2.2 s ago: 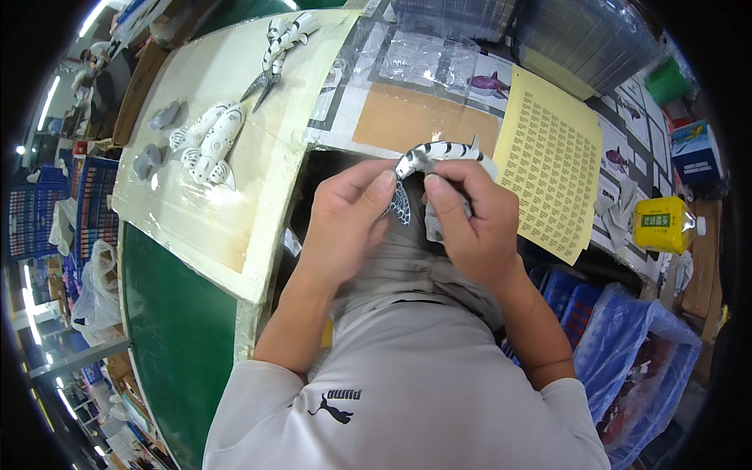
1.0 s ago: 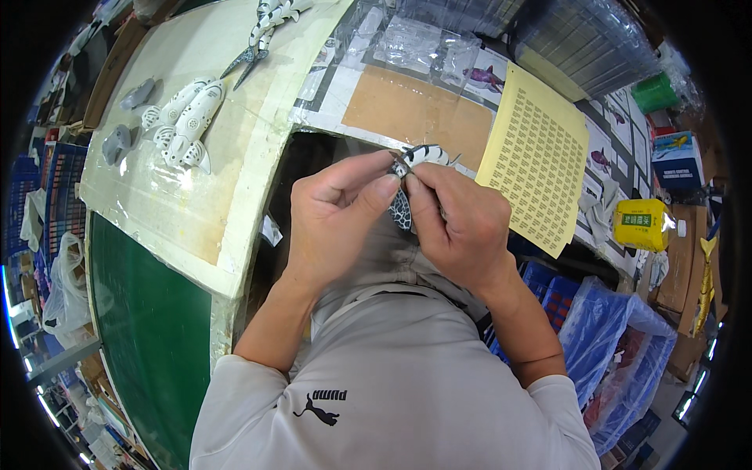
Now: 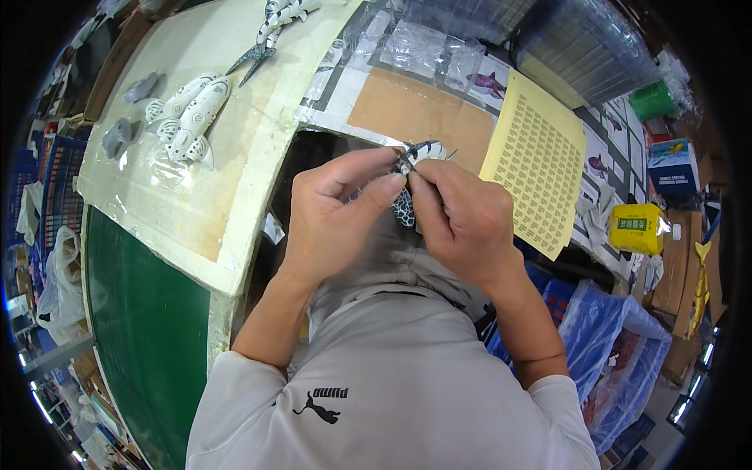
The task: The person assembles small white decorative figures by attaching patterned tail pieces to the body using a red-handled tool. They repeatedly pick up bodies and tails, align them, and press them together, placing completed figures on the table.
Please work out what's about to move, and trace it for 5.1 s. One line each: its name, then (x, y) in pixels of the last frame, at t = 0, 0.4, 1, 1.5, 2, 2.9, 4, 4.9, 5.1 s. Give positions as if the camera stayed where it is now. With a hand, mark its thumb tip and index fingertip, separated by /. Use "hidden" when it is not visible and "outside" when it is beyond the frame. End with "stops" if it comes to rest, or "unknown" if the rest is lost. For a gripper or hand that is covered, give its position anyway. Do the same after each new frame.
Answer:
white segmented shark tail with patterned fin: (418, 153) (420, 152) (432, 112) (394, 117) (392, 113) (392, 104) (400, 102) (397, 108) (358, 78)
red utility knife: (434, 193) (430, 192) (406, 168) (419, 179) (419, 183) (436, 182) (422, 184) (435, 176) (474, 166)
crumpled grey wiping cloth: hidden hidden hidden hidden hidden (415, 215) hidden hidden (445, 204)
left hand: (397, 181)/(394, 153) (393, 178)/(393, 151) (352, 157)/(379, 170) (364, 158)/(384, 179) (367, 160)/(385, 181) (365, 155)/(394, 164) (367, 155)/(385, 182) (364, 156)/(394, 168) (336, 140)/(361, 146)
right hand: (417, 183)/(423, 184) (416, 183)/(419, 180) (414, 172)/(415, 165) (410, 175)/(410, 181) (406, 180)/(410, 181) (417, 174)/(420, 173) (411, 180)/(412, 176) (420, 170)/(422, 166) (457, 160)/(451, 158)

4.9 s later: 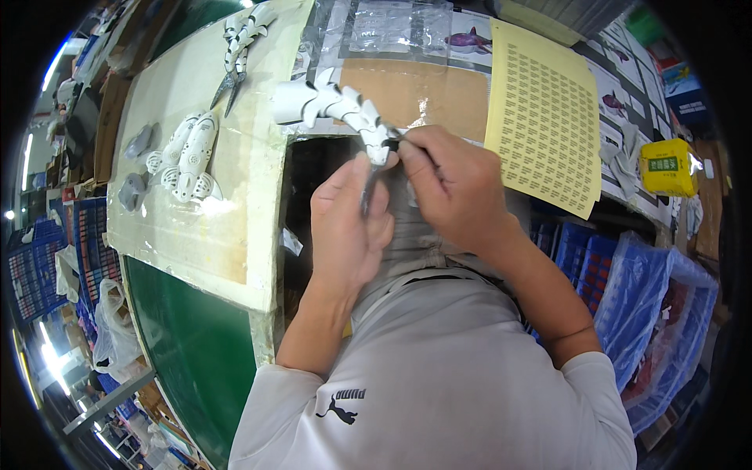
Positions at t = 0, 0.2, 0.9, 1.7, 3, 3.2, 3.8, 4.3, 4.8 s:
white segmented shark tail with patterned fin: (347, 107) (305, 90) (233, 33) (230, 47) stops
red utility knife: (427, 159) (469, 137) (481, 188) (462, 122) (473, 50) stops
crumpled grey wiping cloth: hidden (447, 184) (480, 219) (468, 187) (676, 191) (691, 332) (611, 314) (601, 297) (543, 223)
left hand: (350, 156)/(386, 159) (318, 148)/(348, 146) (225, 49)/(233, 55) (421, 102)/(414, 105) (386, 181)/(369, 174) (370, 157)/(368, 162) (408, 210)/(406, 197) (520, 245)/(512, 242) (375, 118)/(389, 38)
right hand: (409, 156)/(410, 151) (449, 135)/(443, 133) (472, 167)/(456, 169) (467, 140)/(455, 140) (684, 140)/(679, 147) (703, 300)/(704, 295) (620, 294)/(625, 308) (655, 307)/(653, 311) (534, 122)/(472, 146)

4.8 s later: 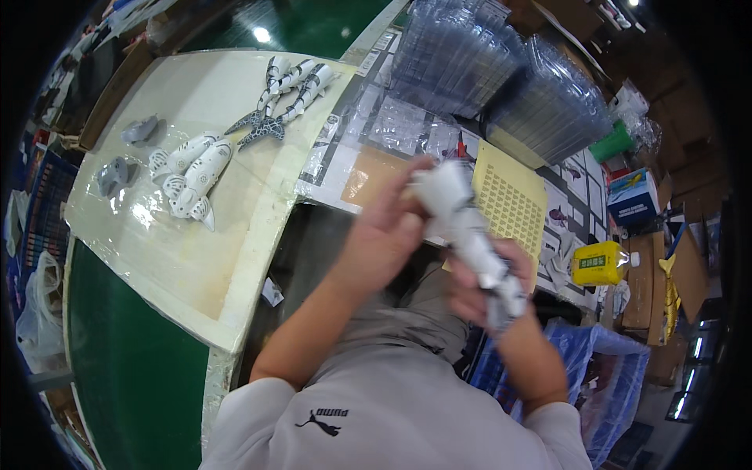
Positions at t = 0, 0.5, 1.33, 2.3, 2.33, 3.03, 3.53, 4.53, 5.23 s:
crumpled grey wiping cloth: (499, 303) (489, 214) hidden (359, 268) (374, 271) hidden hidden hidden (490, 312)
white segmented shark tail with patterned fin: (472, 241) (387, 229) (361, 219) (274, 151) (258, 129) (267, 83) (223, 85) hidden (238, 84)
white segmented shark tail with patterned fin: hidden hidden hidden hidden hidden hidden hidden (614, 399) (427, 237)
left hand: (416, 216)/(431, 156) (367, 172)/(386, 169) (335, 168)/(351, 174) (257, 77)/(287, 87) (241, 59)/(274, 71) (277, 110)/(250, 59) (227, 105)/(199, 86) (423, 105)/(421, 104) (410, 177)/(434, 202)
right hand: (504, 236)/(458, 246) (514, 175)/(485, 173) (364, 217)/(374, 175) (361, 272)/(360, 256) (372, 280)/(369, 265) (615, 368)/(604, 373) (561, 351)/(555, 354) (635, 401)/(635, 396) (459, 308)/(466, 298)

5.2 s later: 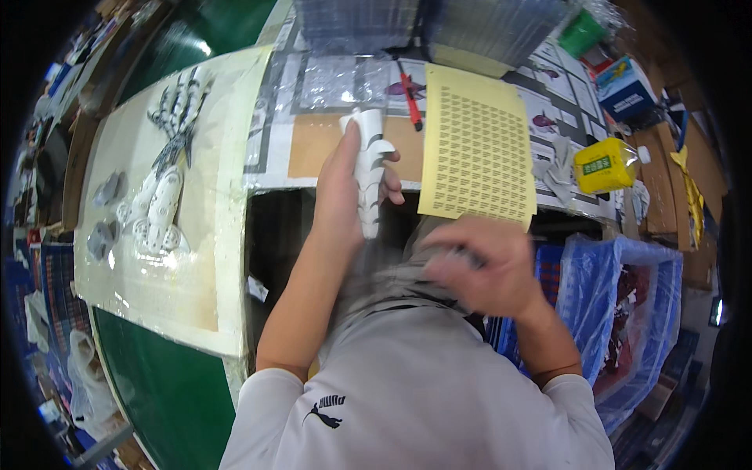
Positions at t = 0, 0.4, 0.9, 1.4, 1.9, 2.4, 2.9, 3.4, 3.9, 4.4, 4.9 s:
red utility knife: (410, 99) (410, 99) (410, 99) (410, 99) (410, 99) (410, 99) (410, 99) (410, 99) (410, 97) (316, 165) (259, 196)
crumpled grey wiping cloth: (468, 255) (382, 137) (378, 79) (353, 242) (308, 178) (302, 192) (373, 215) (422, 153) (395, 181) (357, 220) hidden
white segmented shark tail with patterned fin: (370, 188) (383, 208) (371, 182) (285, 142) (298, 162) (278, 150) (216, 99) stops
white segmented shark tail with patterned fin: hidden hidden hidden hidden hidden hidden hidden (194, 99) (158, 104) (186, 156) (200, 151)
left hand: (345, 129)/(384, 146) (339, 136)/(386, 132) (341, 131)/(374, 130) (242, 109)/(279, 103) (260, 132)/(293, 120) (238, 112)/(259, 93) (197, 76)/(195, 70) (197, 118)/(186, 117) (146, 130)/(160, 126) (195, 209)/(204, 166) (218, 224)/(216, 178)
right hand: (426, 259)/(435, 245) (374, 118)/(380, 112) (390, 71)/(389, 70) (386, 253)/(364, 249) (314, 209)/(310, 189) (310, 187)/(306, 178) (381, 185)/(356, 195) (402, 135)/(390, 126) (402, 80)/(419, 91) (299, 164)/(291, 156) (240, 209)/(233, 198)

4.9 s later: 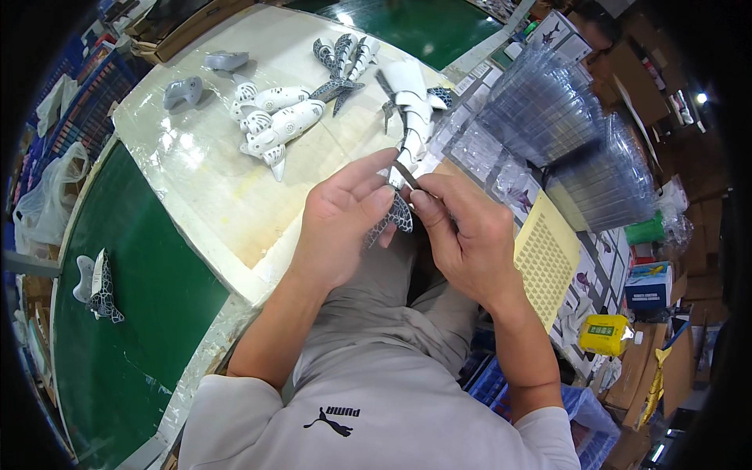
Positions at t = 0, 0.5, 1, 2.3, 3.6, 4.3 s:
red utility knife: (432, 202) (434, 207) (440, 213) (432, 220) stops
white segmented shark tail with patterned fin: (415, 127) (431, 174) (429, 171) (424, 187) (420, 190) (418, 191)
left hand: (389, 192)/(393, 154) (401, 200)/(406, 168) (403, 202)/(405, 169) (401, 209)/(408, 184) (404, 210)/(408, 188) (397, 212)/(409, 191)
right hand: (417, 199)/(419, 186) (427, 205)/(428, 194) (426, 207)/(430, 200) (423, 216)/(426, 208) (421, 220)/(433, 221) (420, 223)/(430, 222)

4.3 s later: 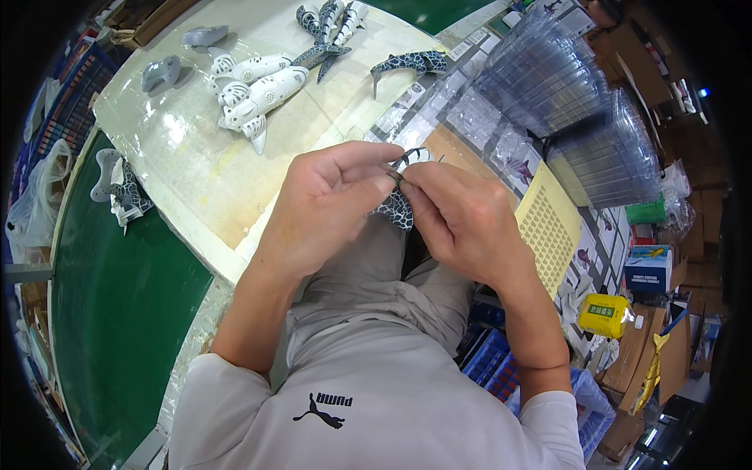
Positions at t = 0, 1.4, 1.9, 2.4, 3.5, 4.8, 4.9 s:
red utility knife: (421, 196) (420, 191) (418, 192) (414, 192) (416, 162) (399, 188) (399, 189)
white segmented shark tail with patterned fin: (409, 159) (410, 158) (408, 159) (406, 157) (398, 124) (364, 120) (364, 119)
left hand: (385, 183)/(399, 159) (390, 177)/(400, 154) (389, 178)/(398, 155) (387, 180)/(395, 156) (320, 149)/(351, 173) (356, 168)/(376, 194) (358, 169)/(376, 196)
right hand: (410, 195)/(423, 193) (412, 187)/(410, 178) (409, 189)/(415, 187) (406, 189)/(410, 186) (420, 179)/(425, 166) (396, 197)/(398, 178) (394, 197)/(398, 178)

